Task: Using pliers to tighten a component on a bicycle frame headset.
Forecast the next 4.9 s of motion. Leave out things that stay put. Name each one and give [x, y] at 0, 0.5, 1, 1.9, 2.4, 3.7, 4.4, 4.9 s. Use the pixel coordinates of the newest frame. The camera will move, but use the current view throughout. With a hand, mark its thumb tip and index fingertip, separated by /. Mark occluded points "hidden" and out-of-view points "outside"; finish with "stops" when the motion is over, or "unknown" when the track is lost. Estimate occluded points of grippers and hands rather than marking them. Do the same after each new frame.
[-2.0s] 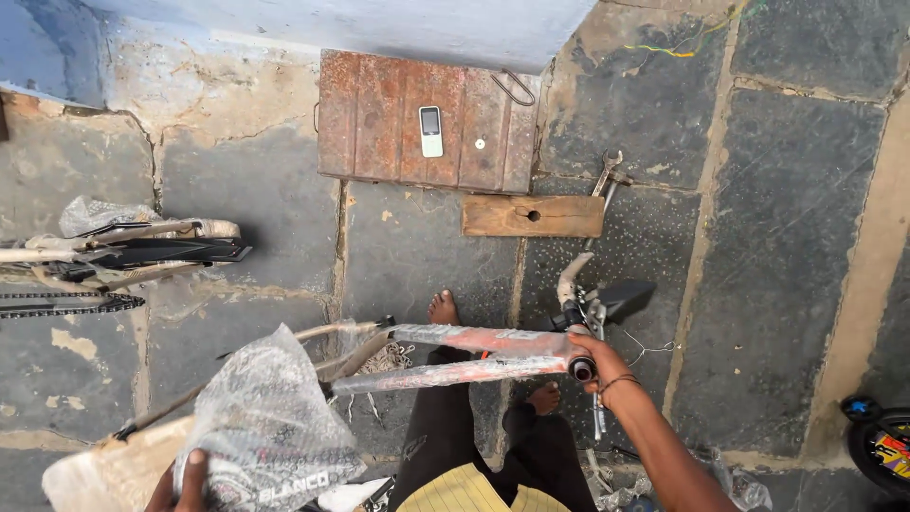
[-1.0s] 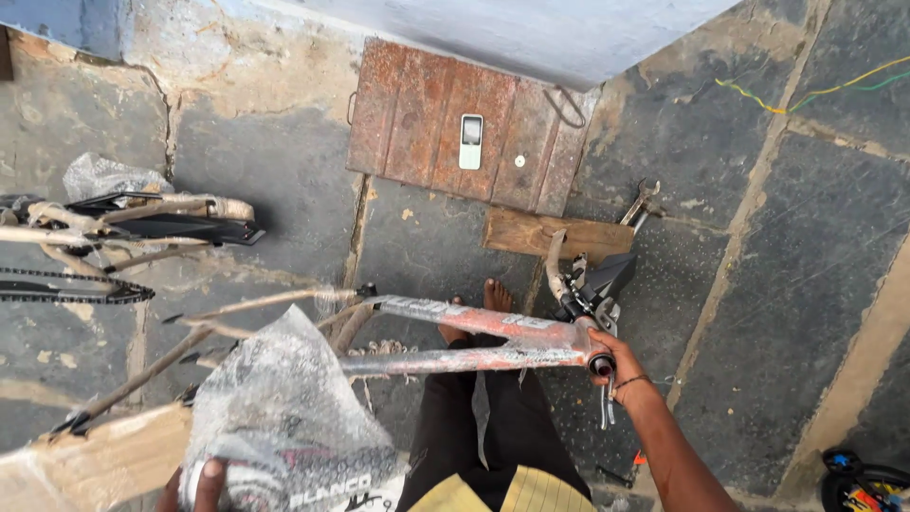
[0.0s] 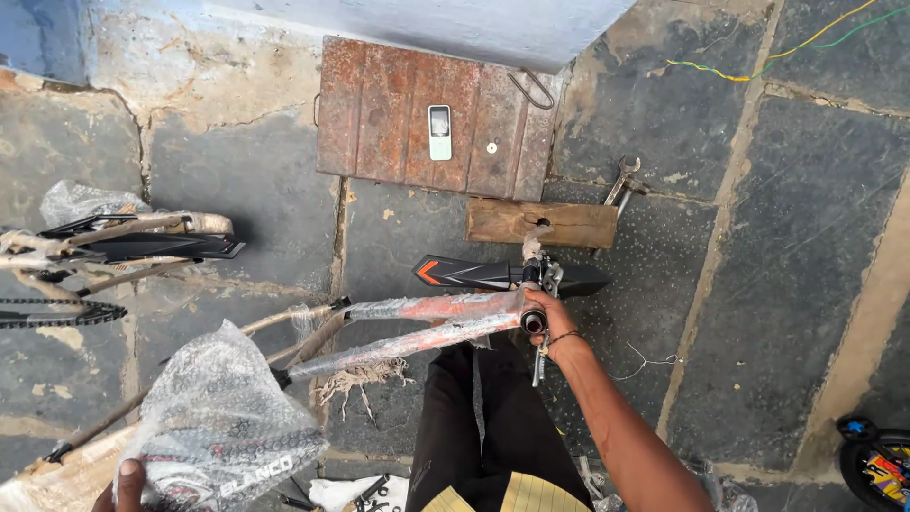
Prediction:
orange bicycle frame wrapped in plastic: [401, 344] [397, 318] [403, 252] [370, 253] stops
silver tongue-and-groove pliers: [545, 330] [541, 321] [555, 261] [564, 269] [657, 339] [604, 352] [598, 349] [598, 314]
black headset locknut: [533, 321] [525, 313] [538, 245] [468, 245] stops
left hand: [130, 452]/[142, 456] [131, 407]/[137, 404] [194, 307]/[141, 302] [289, 318]/[243, 347] [505, 365]/[489, 356] [595, 344]/[606, 339] [583, 343]/[593, 338] [582, 313]/[596, 307]
right hand: [530, 288]/[529, 296] [523, 283]/[522, 294] [539, 228]/[541, 239] [550, 241]/[542, 264] [655, 334]/[660, 354] [615, 393]/[605, 398] [626, 407]/[596, 377] [644, 365]/[614, 343]

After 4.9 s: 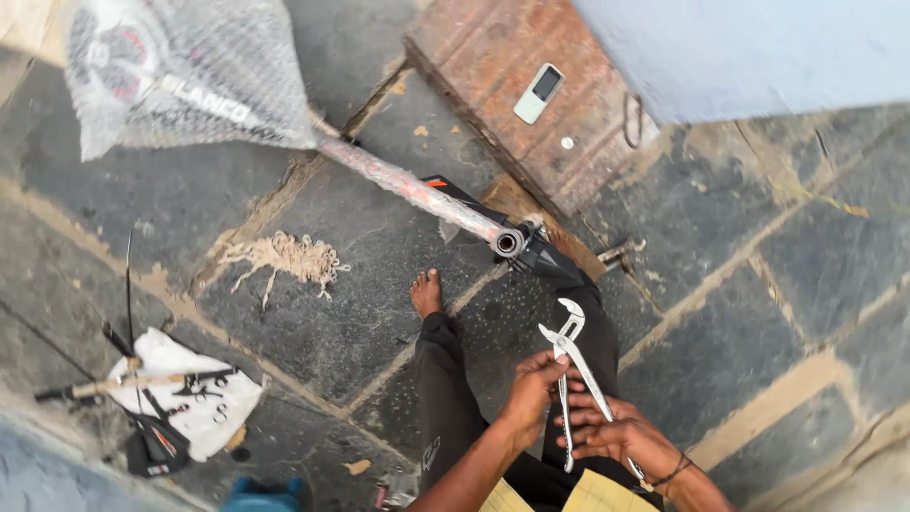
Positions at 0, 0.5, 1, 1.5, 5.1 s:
silver tongue-and-groove pliers: [573, 367] [519, 272] [530, 256] [522, 257] [543, 251]
black headset locknut: [508, 243] [508, 243] [508, 243] [476, 247] [497, 257]
left hand: [563, 357]/[575, 359] [512, 270]/[532, 261] [515, 257]/[532, 252] [506, 254]/[526, 249] [525, 231]/[549, 238]
right hand: [588, 432]/[565, 400] [572, 310]/[539, 306] [572, 265]/[564, 281] [579, 262]/[564, 279] [595, 223]/[595, 222]

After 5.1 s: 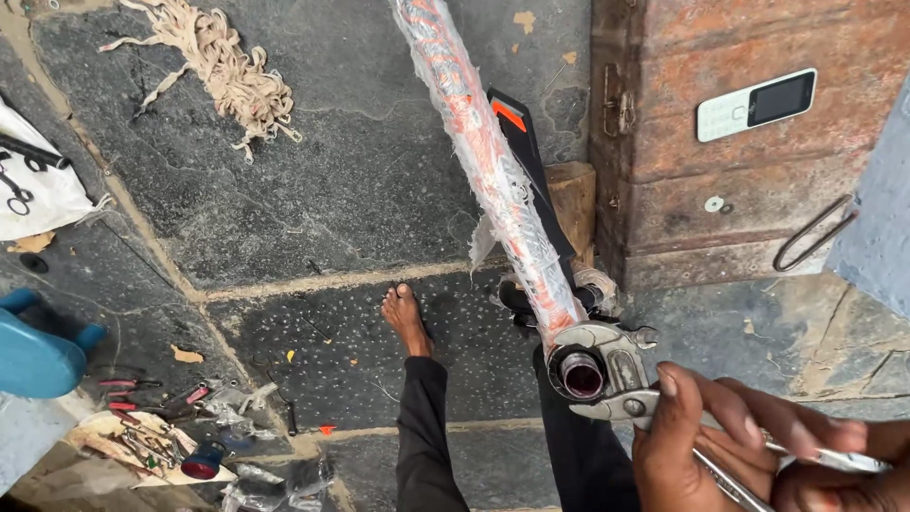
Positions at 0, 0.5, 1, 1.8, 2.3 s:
silver tongue-and-groove pliers: [675, 420] [635, 416] [698, 440] [642, 441] [616, 474]
black headset locknut: [579, 373] [616, 355] [618, 384] [562, 389] [605, 403]
left hand: [677, 379]/[731, 435] [689, 441]/[668, 454] [749, 396]/[736, 403] [642, 390]/[695, 433] [693, 482]/[675, 505]

